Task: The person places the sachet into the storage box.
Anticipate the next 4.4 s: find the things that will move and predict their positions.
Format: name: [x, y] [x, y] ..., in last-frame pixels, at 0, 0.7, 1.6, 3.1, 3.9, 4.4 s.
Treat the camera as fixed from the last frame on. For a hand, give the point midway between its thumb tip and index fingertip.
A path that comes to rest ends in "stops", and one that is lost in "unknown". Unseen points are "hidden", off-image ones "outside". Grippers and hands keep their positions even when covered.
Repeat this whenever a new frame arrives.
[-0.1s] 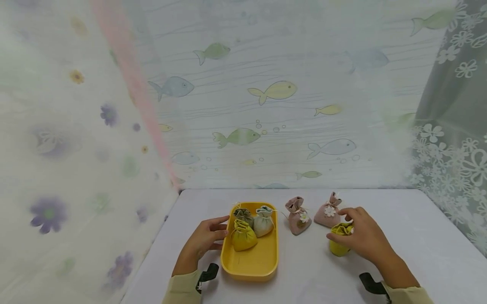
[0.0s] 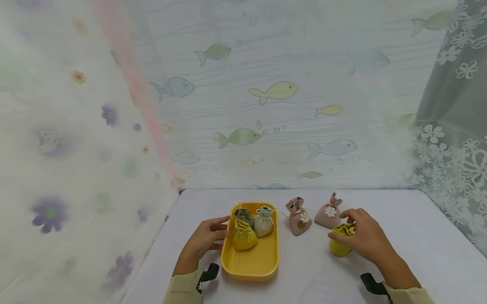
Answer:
yellow drawstring sachet: [341, 241] [340, 242] [332, 238] [293, 229] [275, 228] [267, 233]
right hand: [331, 227] [333, 225] [327, 218] [286, 209] [267, 210] [261, 214]

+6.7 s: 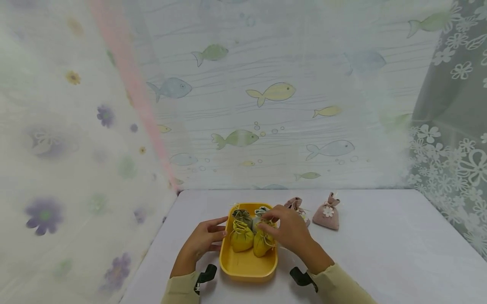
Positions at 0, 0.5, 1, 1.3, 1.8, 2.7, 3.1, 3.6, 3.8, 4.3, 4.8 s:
pink sachet with white flower: [300, 215] [300, 215] [300, 215] [293, 213] [294, 214] [296, 222] [297, 222] [297, 221] [297, 221] [294, 219] [289, 220]
right hand: [258, 223] [272, 214] [286, 207] [290, 208] [293, 208] [296, 208] [296, 207] [296, 204] [295, 203] [293, 200] [289, 200]

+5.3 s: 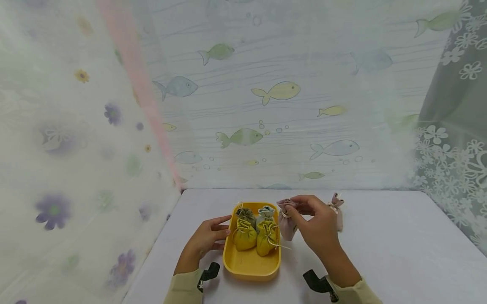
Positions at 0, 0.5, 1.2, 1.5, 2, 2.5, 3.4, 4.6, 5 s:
pink sachet with white flower: [288, 224] [276, 237] [257, 248] [248, 253] [240, 254] stops
right hand: [286, 203] [274, 215] [253, 228] [243, 233] [237, 235] [234, 240] [246, 233] [310, 205] [327, 200]

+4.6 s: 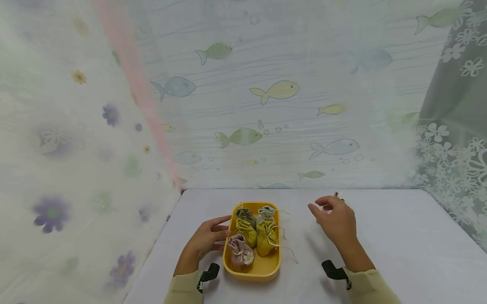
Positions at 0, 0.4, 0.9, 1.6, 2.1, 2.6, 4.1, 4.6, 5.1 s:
pink sachet with white flower: [337, 197] [337, 197] [329, 213] [326, 217] [321, 222] [318, 223] hidden [277, 243] [261, 245]
right hand: [310, 205] [327, 200] [331, 199] [324, 204] [321, 205] [319, 203] [299, 208] [279, 220] [266, 229]

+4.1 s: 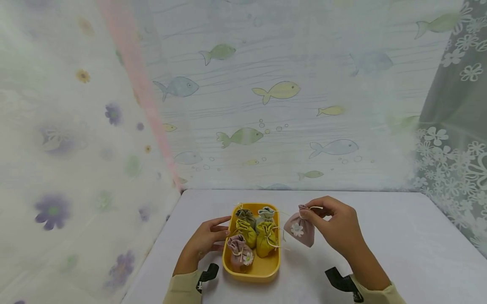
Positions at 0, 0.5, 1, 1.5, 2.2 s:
pink sachet with white flower: [300, 228] [280, 240] [266, 248] [264, 255] [263, 258]
right hand: [300, 209] [280, 221] [266, 230] [260, 243] [258, 246]

